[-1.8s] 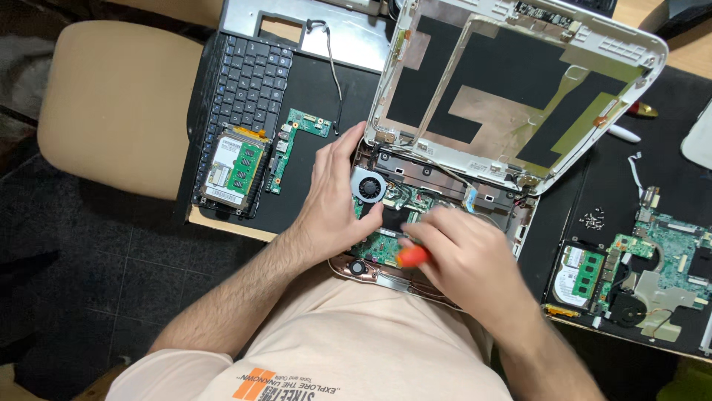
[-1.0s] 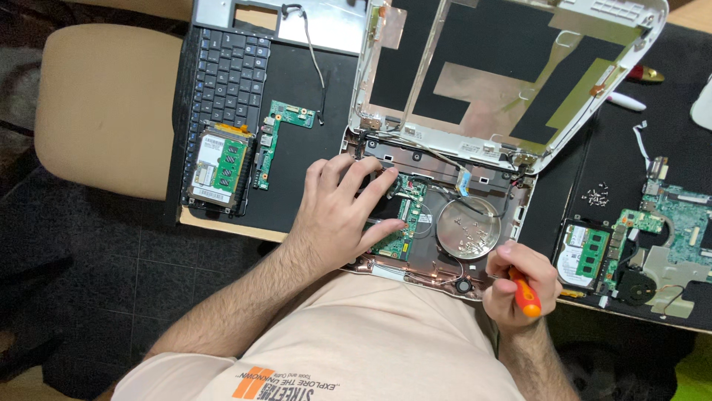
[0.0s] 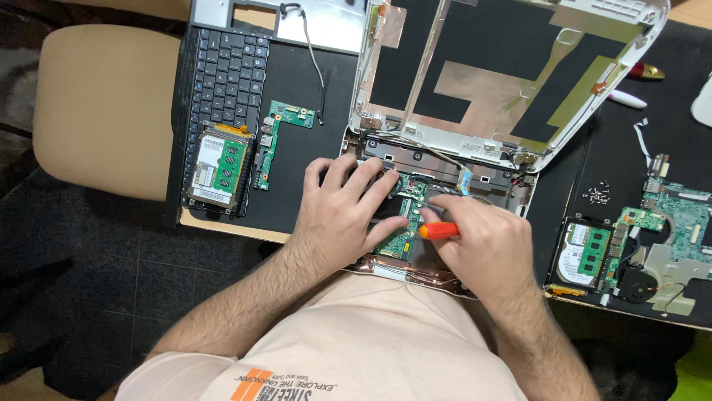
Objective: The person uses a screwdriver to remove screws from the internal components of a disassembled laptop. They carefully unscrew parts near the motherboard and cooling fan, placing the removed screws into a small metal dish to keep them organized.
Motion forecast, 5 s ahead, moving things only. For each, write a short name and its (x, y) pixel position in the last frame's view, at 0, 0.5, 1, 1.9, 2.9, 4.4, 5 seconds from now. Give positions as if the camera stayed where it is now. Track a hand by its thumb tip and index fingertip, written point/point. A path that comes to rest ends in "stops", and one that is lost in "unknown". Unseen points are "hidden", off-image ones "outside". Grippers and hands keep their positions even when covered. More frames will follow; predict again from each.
orange-handled screwdriver: (436, 231) (504, 263) (513, 274) (485, 279) (420, 251) (503, 267) (500, 244)
left hand: (407, 217)/(396, 173) (400, 195)/(415, 181) (410, 192)/(427, 183) (408, 197)/(433, 181) (410, 194)/(435, 165) (421, 191)/(420, 191) (417, 204)/(420, 186)
right hand: (432, 208)/(435, 202) (481, 224)/(478, 225) (494, 231)/(493, 230) (472, 234)/(471, 232) (416, 224)/(423, 218) (488, 226)/(487, 231) (491, 212)/(490, 213)

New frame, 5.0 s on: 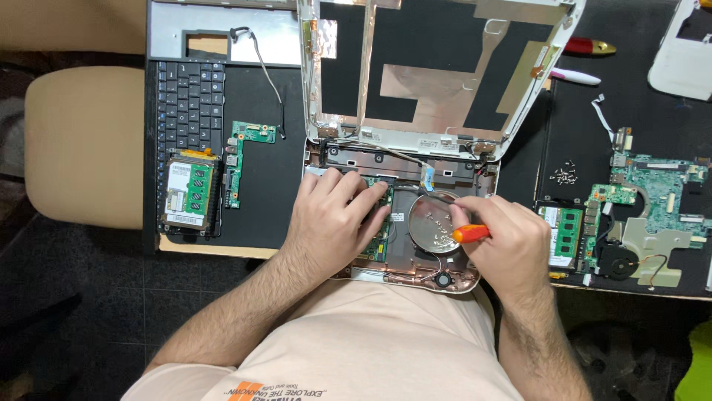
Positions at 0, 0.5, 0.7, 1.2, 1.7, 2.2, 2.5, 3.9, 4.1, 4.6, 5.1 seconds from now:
orange-handled screwdriver: (469, 234) (470, 205) (468, 209) (481, 215) (472, 221) (485, 232) (498, 230) (457, 228) (446, 225) (462, 215) (504, 237)
round metal screw dish: (438, 224) (438, 224) (438, 224) (435, 224) (429, 223) (438, 237) (449, 235) (418, 234) (412, 232) (421, 218) (459, 242)
left hand: (382, 204)/(383, 187) (383, 199)/(382, 187) (384, 200)/(383, 188) (385, 203)/(383, 189) (346, 229)/(344, 231) (325, 221)/(318, 232) (353, 224)/(334, 194) (341, 185)/(353, 180) (347, 189)/(357, 184) (379, 242)/(363, 244) (417, 295)/(412, 268)
right hand: (458, 204)/(456, 205) (469, 197)/(459, 190) (473, 207)/(457, 195) (482, 218)/(466, 200) (464, 220)/(469, 220) (484, 233)/(477, 227) (491, 232)/(488, 229) (453, 228)/(456, 227) (444, 224)/(448, 225) (454, 214)/(460, 218) (501, 242)/(499, 237)

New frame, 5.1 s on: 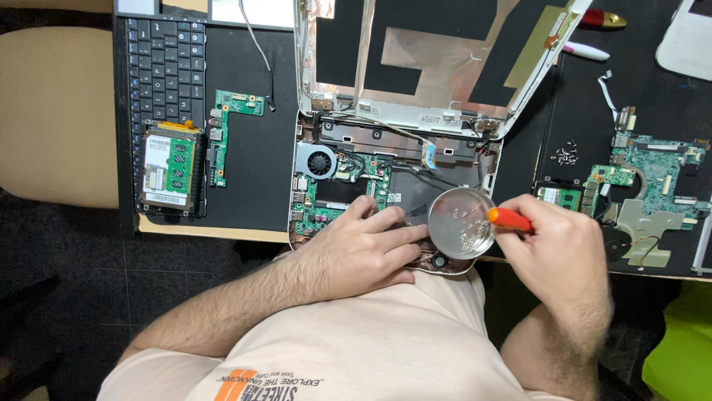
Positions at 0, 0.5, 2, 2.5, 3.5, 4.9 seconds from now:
orange-handled screwdriver: (507, 218) (470, 201) (503, 198) (489, 198) (486, 200) (486, 205)
round metal screw dish: (462, 223) (436, 207) (431, 198) stops
left hand: (418, 277)/(414, 249) (416, 275)/(412, 257) (426, 257)/(427, 218) (431, 256)/(421, 214) (428, 254)/(419, 212) (421, 243)/(416, 209)
right hand: (503, 224)/(501, 218) (472, 207)/(475, 206) (480, 199)/(478, 185) (460, 194)/(495, 179) (459, 194)/(501, 182) (456, 198)/(496, 193)

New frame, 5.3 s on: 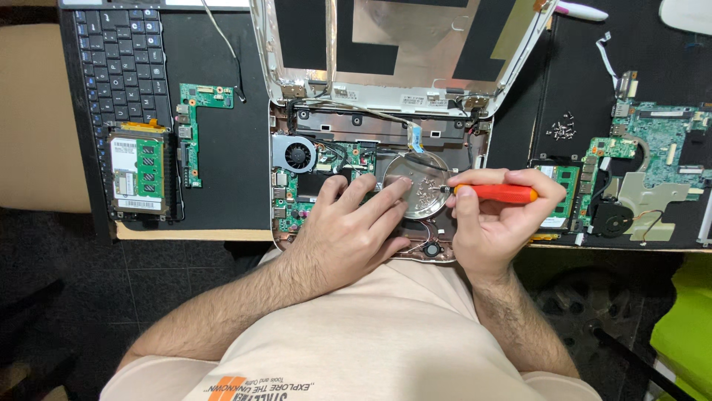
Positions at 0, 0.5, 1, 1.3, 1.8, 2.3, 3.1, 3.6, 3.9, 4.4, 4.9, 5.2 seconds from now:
left hand: (410, 235)/(401, 205) (420, 244)/(409, 210) (424, 246)/(412, 215) (425, 248)/(411, 217) (428, 259)/(424, 212) (427, 257)/(425, 212) (428, 205)/(430, 198) (420, 204)/(420, 199) (418, 204)/(411, 204) stops
right hand: (463, 182)/(510, 177) (462, 178)/(511, 172) (471, 177)/(520, 171) (471, 177)/(520, 170) (468, 174)/(516, 168) (456, 175)/(496, 169) (488, 184)/(522, 161) (476, 188)/(519, 167) (473, 193)/(523, 173) (466, 197)/(519, 184) (452, 199)/(510, 182) (453, 198)/(509, 180)

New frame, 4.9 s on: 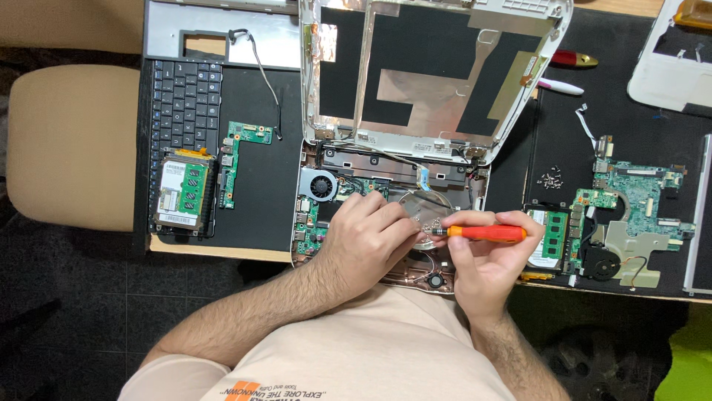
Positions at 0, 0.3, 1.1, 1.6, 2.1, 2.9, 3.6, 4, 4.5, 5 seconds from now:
orange-handled screwdriver: (482, 233) (481, 233) (480, 229) (471, 229) (474, 226) (348, 156) (352, 139) (359, 140) (344, 150) (365, 142)
left hand: (419, 228)/(415, 227) (421, 232)/(416, 229) (415, 230)/(414, 228) (413, 230)/(411, 229) (402, 240)/(395, 227) (339, 231)/(312, 182) (340, 206)/(314, 173) (337, 196)/(317, 174) (338, 208)/(319, 175) (328, 179)/(318, 167)
right hand: (452, 230)/(501, 218) (453, 229)/(500, 217) (450, 230)/(518, 206) (445, 236)/(512, 205) (447, 234)/(514, 203) (342, 173)/(353, 130) (343, 160)/(359, 114) (350, 161)/(369, 111) (340, 168)/(351, 127) (355, 160)/(377, 112)

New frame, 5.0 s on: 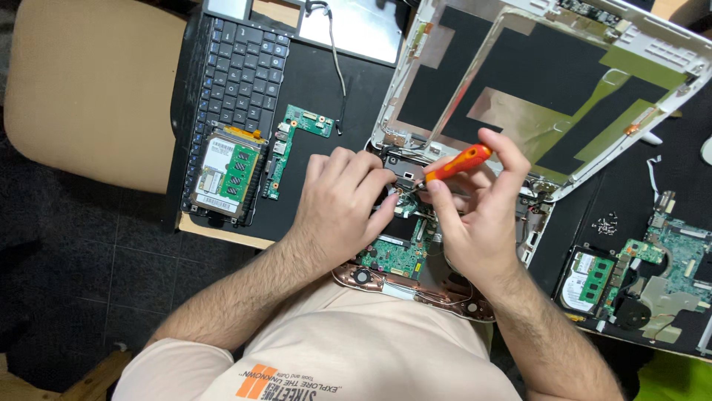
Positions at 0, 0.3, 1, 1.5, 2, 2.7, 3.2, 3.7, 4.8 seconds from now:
orange-handled screwdriver: (454, 167) (454, 163) (453, 165) (456, 168) (456, 165) (450, 172) (448, 171) (443, 174) (429, 174)
left hand: (397, 194)/(389, 181) (394, 196)/(388, 180) (393, 190)/(397, 183) (397, 190)/(399, 186) (389, 192)/(394, 182) (394, 196)/(398, 189) (387, 195)/(398, 182) (387, 200)/(396, 190) (387, 210)/(396, 190)
right hand: (435, 183)/(478, 138) (433, 182)/(479, 132) (433, 187)/(476, 132) (437, 190)/(478, 130) (438, 184)/(475, 125) (433, 195)/(470, 131) (432, 194)/(467, 130) (428, 196)/(463, 132) (416, 187)/(451, 147)

